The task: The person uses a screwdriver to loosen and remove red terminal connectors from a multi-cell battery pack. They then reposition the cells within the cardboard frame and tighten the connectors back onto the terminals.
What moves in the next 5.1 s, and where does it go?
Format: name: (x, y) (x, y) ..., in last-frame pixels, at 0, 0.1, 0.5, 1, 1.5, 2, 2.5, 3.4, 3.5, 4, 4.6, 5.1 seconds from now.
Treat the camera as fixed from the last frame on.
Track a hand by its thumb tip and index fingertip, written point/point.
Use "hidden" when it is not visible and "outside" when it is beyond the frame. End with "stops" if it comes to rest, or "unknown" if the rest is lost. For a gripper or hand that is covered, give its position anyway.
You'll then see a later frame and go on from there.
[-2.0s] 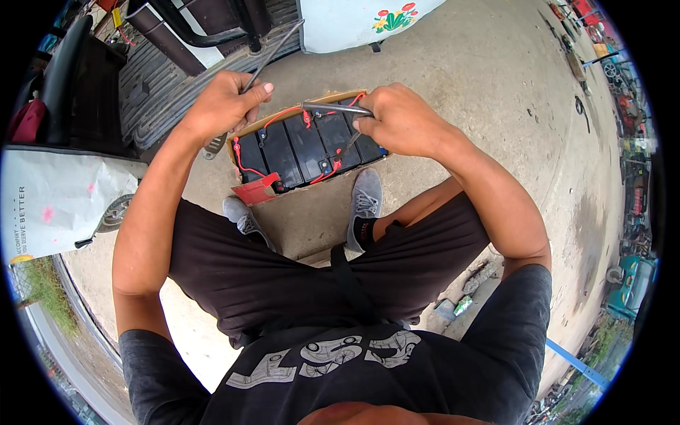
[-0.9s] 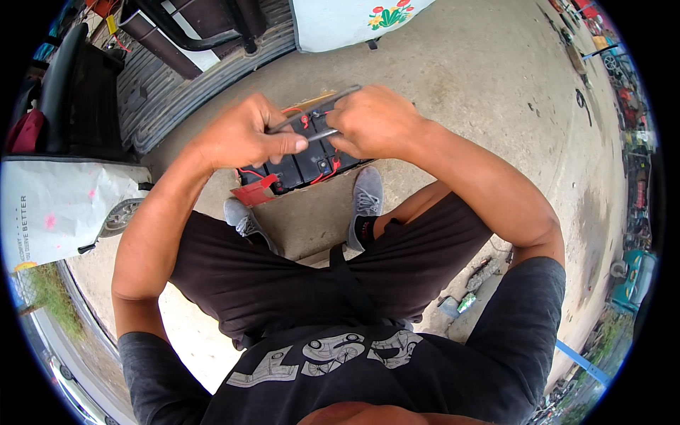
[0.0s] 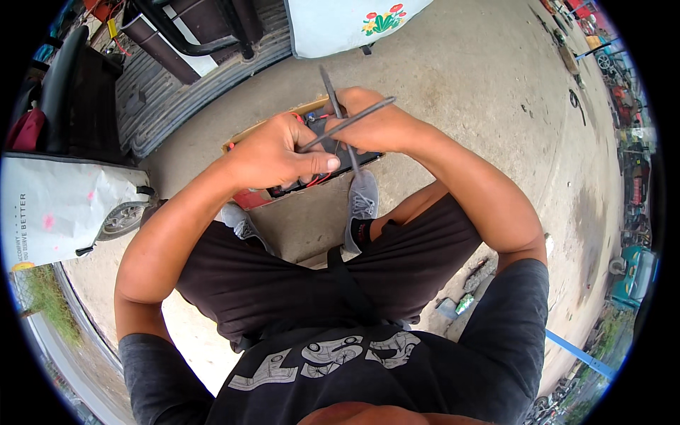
screwdriver with grey-white handle: (312, 145) (279, 123) (225, 104) (227, 108) (245, 111) (245, 103) (274, 92) (351, 137) (351, 137) (350, 140) stops
metal T-handle wrench: (339, 115) (342, 109) (357, 130) (429, 83) (454, 112) (424, 178) stops
left hand: (336, 164)/(316, 175) (324, 133)/(302, 150) (258, 74)/(254, 104) (258, 72)/(253, 103) (273, 65)/(273, 100) (234, 50)/(271, 77) (239, 55)/(286, 83) (281, 116)/(272, 129) stops
right hand: (332, 124)/(334, 121) (342, 121)/(339, 117) (379, 125)/(367, 127) (451, 84)/(441, 83) (475, 113)/(474, 109) (376, 127)/(379, 124) (312, 105)/(315, 104) (359, 136)/(367, 123) (359, 135)/(368, 123) (359, 139)/(367, 127) (347, 136)/(356, 118) (352, 139)/(360, 121)

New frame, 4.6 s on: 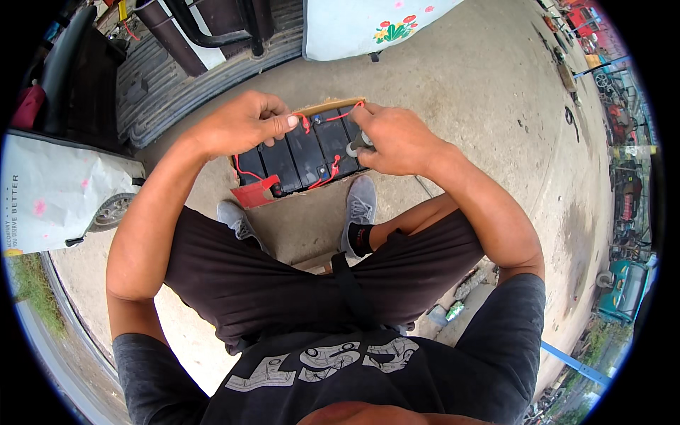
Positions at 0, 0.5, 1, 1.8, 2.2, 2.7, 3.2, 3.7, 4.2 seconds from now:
left hand: (295, 122)/(284, 128) (296, 120)/(283, 127) (297, 121)/(283, 128) (294, 123)/(284, 128) (293, 120)/(282, 127) (327, 108)/(323, 111) (327, 167)/(331, 164) (334, 168)/(333, 163) (335, 168)/(333, 163)

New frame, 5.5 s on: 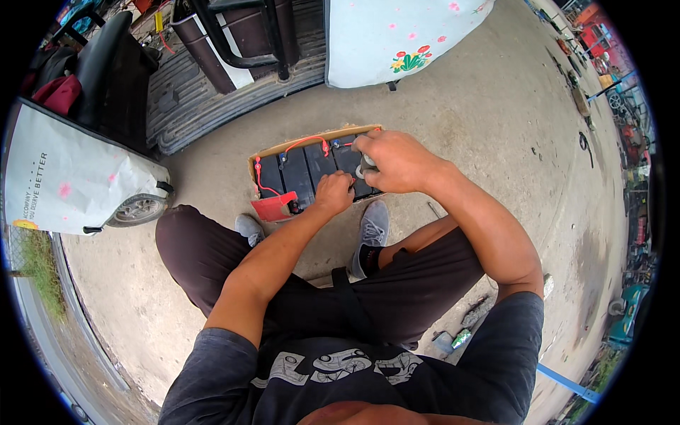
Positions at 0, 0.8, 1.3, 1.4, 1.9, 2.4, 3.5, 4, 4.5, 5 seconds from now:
left hand: (349, 190)/(348, 186) (349, 190)/(348, 186) (349, 190)/(348, 186) (351, 189)/(346, 186) (349, 189)/(347, 186) (351, 190)/(348, 184) (350, 192)/(347, 185) (349, 190)/(346, 187) (348, 187)/(346, 184) (331, 168)/(326, 168)
right hand: (361, 169)/(367, 152) (369, 167)/(375, 152) (380, 172)/(367, 159) (381, 172)/(367, 161) (390, 162)/(377, 148) (391, 163)/(379, 149) unknown

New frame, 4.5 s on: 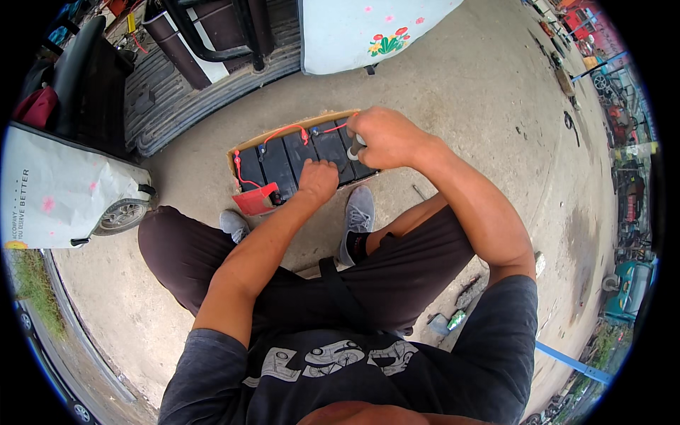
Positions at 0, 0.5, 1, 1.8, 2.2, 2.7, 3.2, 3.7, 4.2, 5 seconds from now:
screwdriver with grey-white handle: (355, 151) (350, 148) (333, 156) stops
left hand: (331, 175)/(329, 172) (312, 156)/(307, 157) (312, 163)/(313, 167) (318, 182)/(314, 177) stops
right hand: (370, 149)/(359, 135) (366, 146)/(356, 130) (346, 153)/(339, 138) (326, 159)/(335, 143) (331, 161)/(334, 145) (331, 161)/(330, 142) (336, 161)/(338, 145) (332, 158)/(338, 143) (332, 158)/(334, 138) (337, 159)/(338, 136)

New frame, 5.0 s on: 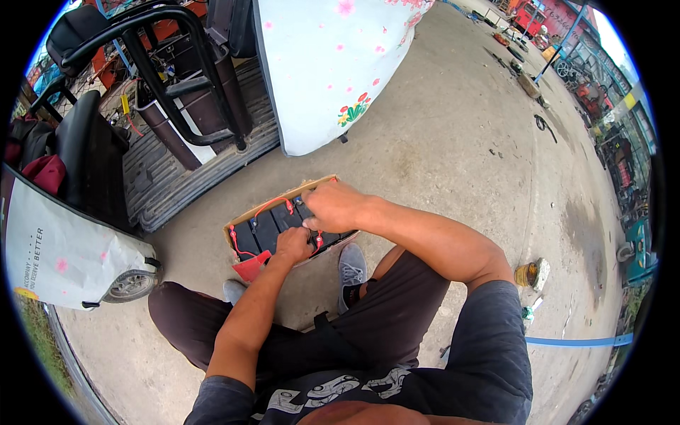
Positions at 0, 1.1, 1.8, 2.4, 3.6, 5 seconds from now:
screwdriver with grey-white handle: (311, 224) (309, 219) (313, 221) (311, 223) (314, 185) (296, 181)
right hand: (317, 223)/(315, 203) (317, 216)/(315, 200) (318, 217)/(317, 201) (323, 219)/(310, 211) (324, 182)/(319, 172) (301, 177)/(299, 165)

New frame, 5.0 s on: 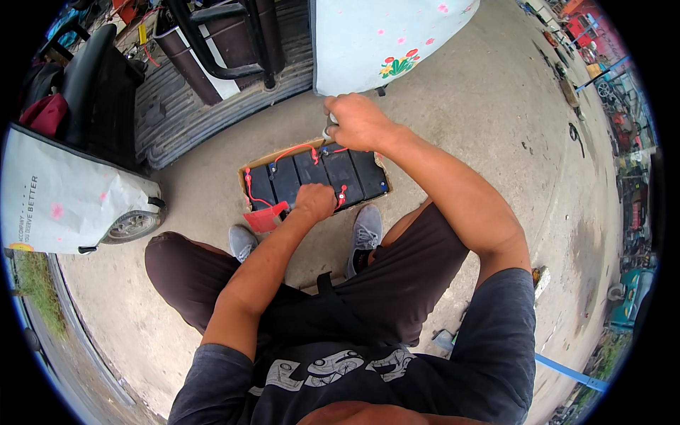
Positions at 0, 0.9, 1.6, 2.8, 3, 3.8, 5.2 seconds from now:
left hand: (332, 199)/(324, 200) (329, 183)/(324, 190) (303, 161)/(307, 159) (301, 149)/(303, 156) (300, 151)/(302, 158) (306, 151)/(304, 159) (317, 158)/(313, 154)

